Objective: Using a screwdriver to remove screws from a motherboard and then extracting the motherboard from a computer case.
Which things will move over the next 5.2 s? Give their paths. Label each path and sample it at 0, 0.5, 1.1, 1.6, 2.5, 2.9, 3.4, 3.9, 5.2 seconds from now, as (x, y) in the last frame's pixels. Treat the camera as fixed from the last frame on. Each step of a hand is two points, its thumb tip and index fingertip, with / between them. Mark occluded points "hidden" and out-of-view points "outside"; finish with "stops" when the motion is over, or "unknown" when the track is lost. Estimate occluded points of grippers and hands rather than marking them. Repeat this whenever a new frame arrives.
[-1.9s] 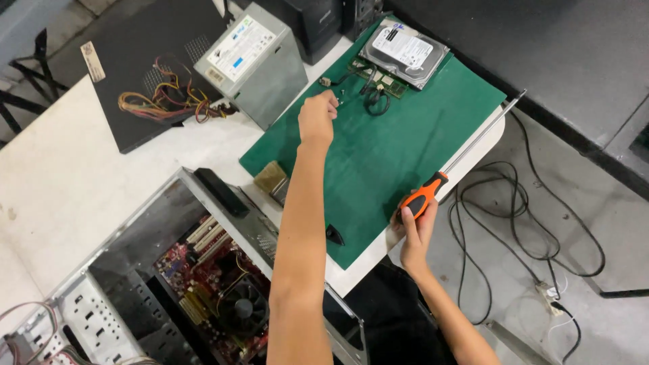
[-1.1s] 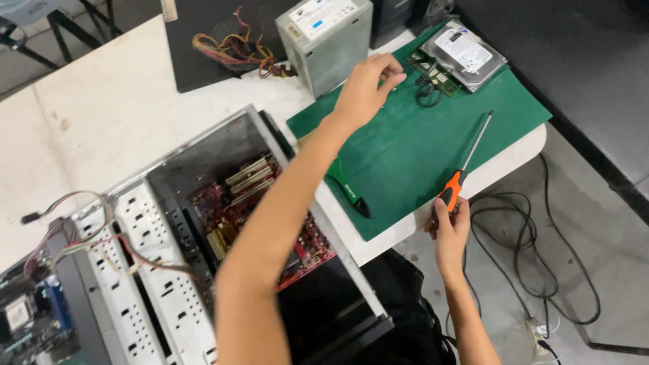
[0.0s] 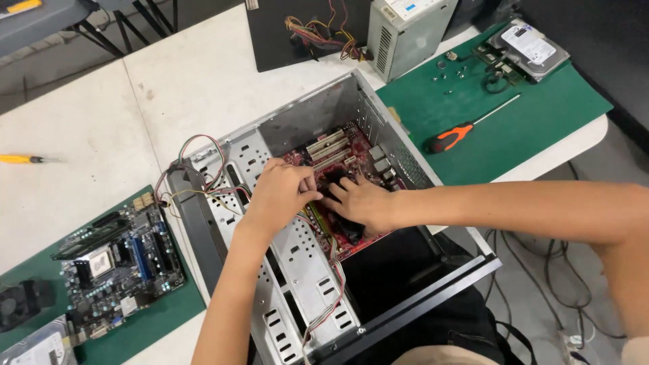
orange and black screwdriver: (469, 126) (469, 126) (469, 126) (469, 126) (469, 126) (469, 126) (469, 126) (469, 126) (439, 183)
red motherboard with fan: (343, 182) (347, 190) (347, 194) (360, 194) (420, 91) (606, 203) (558, 215) (586, 280) (562, 247)
open metal computer case: (324, 223) (324, 223) (324, 223) (324, 223) (317, 225) (291, 196) (254, 195) (243, 200) (243, 200)
green-handled paintbrush: (398, 122) (398, 122) (398, 122) (398, 122) (398, 122) (398, 122) (398, 122) (398, 122) (372, 138)
left hand: (319, 195)/(311, 196) (323, 196)/(314, 194) (322, 199)/(315, 191) (322, 200)/(319, 188) (298, 156)/(298, 160) (364, 275)/(365, 259) (392, 313)/(381, 280) (488, 109)/(480, 82) (394, 157)/(397, 131)
right hand: (373, 239)/(329, 199) (370, 244)/(326, 210) (362, 245)/(324, 211) (361, 242)/(340, 212) (385, 205)/(359, 169) (562, 197)/(561, 137) (523, 249)/(516, 196) (558, 322)/(547, 266) (561, 303)/(537, 245)

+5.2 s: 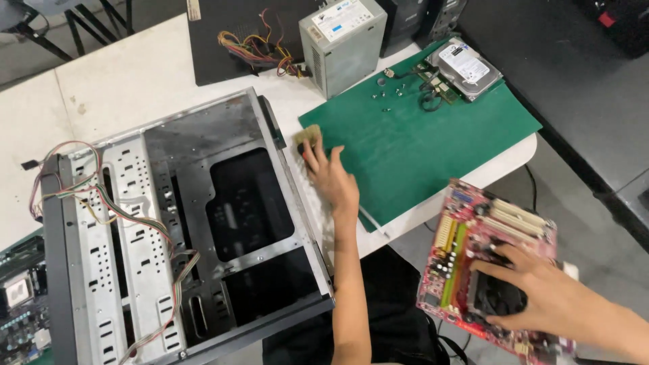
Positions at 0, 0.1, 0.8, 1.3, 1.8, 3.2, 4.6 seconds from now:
orange and black screwdriver: (363, 212) (314, 175) (347, 219) (352, 215) (353, 217) (323, 208) (369, 332)
red motherboard with fan: (489, 269) (476, 241) (373, 175) (373, 167) (378, 166) (385, 168) (385, 168)
green-handled paintbrush: (316, 157) (311, 160) (300, 150) stops
left hand: (341, 175)/(342, 150) (336, 178)/(335, 157) (312, 172)/(314, 151) (323, 162)/(323, 152) (329, 160)/(330, 151) (368, 270)/(371, 244) (234, 347)/(211, 302)
right hand: (492, 321)/(473, 263) (478, 300)/(453, 248) (407, 208)/(371, 191) (406, 199)/(371, 183) (410, 200)/(375, 182) (372, 264)/(368, 238) (412, 273)/(404, 284)

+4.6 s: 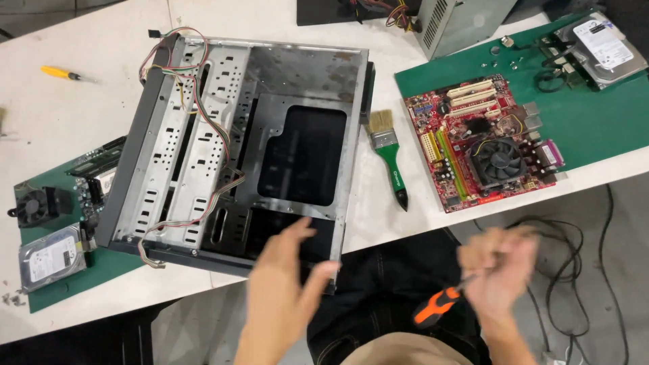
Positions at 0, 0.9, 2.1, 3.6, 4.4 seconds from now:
orange and black screwdriver: (456, 291) (428, 251) (414, 288) (451, 260) (436, 236)
open metal computer case: (238, 157) (231, 178) (244, 185) (244, 185) (249, 187)
green-handled paintbrush: (387, 152) (387, 152) (404, 177) hidden hidden
left hand: (331, 264)/(305, 220) (330, 300)/(323, 263) (409, 218)/(397, 203) unknown
right hand: (522, 242)/(505, 253) (429, 265)/(424, 253) (418, 306)/(413, 288) (451, 273)/(455, 263) (436, 249)/(444, 238)

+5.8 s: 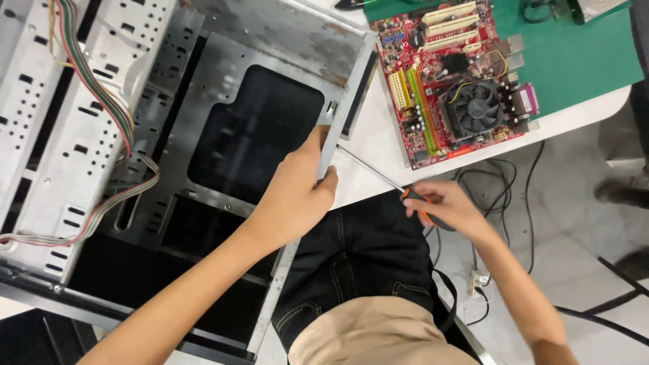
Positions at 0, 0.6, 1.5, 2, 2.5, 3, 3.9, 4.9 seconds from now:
orange and black screwdriver: (403, 191) (402, 198) (415, 189) (412, 189) (417, 189) (406, 200) (412, 193) (414, 191)
open metal computer case: (162, 157) (162, 157) (167, 164) (170, 170) stops
left hand: (333, 169)/(335, 128) (330, 177)/(334, 128) (347, 188)/(334, 148) (420, 236)/(414, 225) (441, 203)/(438, 180) (439, 210)/(436, 191) (440, 204)/(430, 190) (434, 202)/(429, 190)
right hand: (405, 203)/(405, 207) (411, 215)/(410, 195) (429, 204)/(436, 193) (429, 203)/(434, 192) (475, 204)/(464, 195) (470, 219)/(444, 208) (447, 225)/(464, 208) (446, 216)/(440, 198)

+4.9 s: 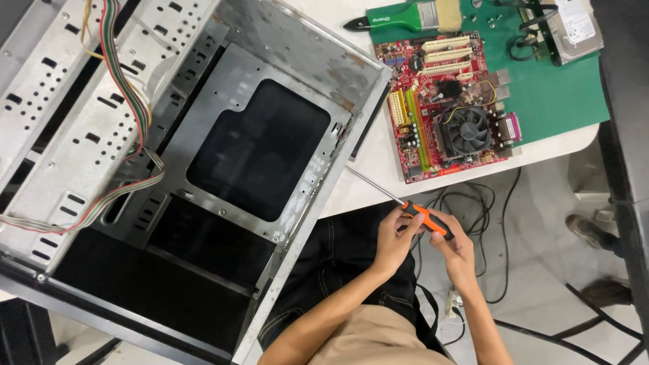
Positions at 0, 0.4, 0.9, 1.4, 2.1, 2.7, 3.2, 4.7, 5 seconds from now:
left hand: (424, 215)/(419, 205) (426, 220)/(424, 207) (426, 225)/(430, 215) (426, 227)/(433, 216) (427, 230)/(433, 218) (427, 227)/(433, 216) (426, 224)/(425, 218) (431, 212)/(425, 201) (435, 219)/(422, 200)
right hand: (434, 230)/(429, 212) (437, 237)/(432, 218) (442, 244)/(438, 222) (444, 247)/(441, 224) (446, 248)/(442, 227) (445, 247)/(441, 224) (441, 239)/(434, 221) (442, 233)/(451, 201) (441, 231)/(439, 212)

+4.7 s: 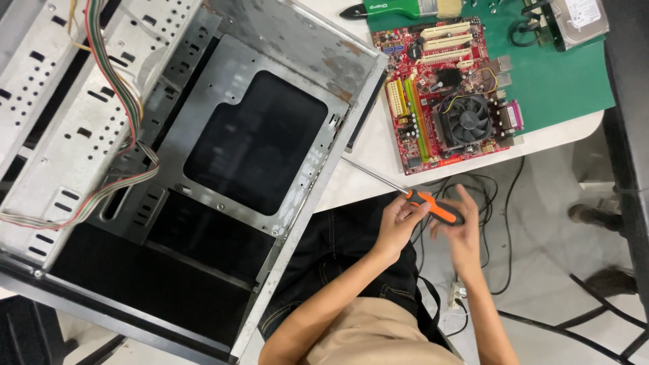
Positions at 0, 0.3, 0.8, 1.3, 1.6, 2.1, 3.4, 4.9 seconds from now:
right hand: (442, 225)/(452, 192) (441, 223)/(440, 204) (437, 227)/(433, 206) (446, 221)/(435, 208) (443, 220)/(432, 208) (453, 206)/(435, 203) (470, 205)/(445, 196) (467, 215)/(461, 199)

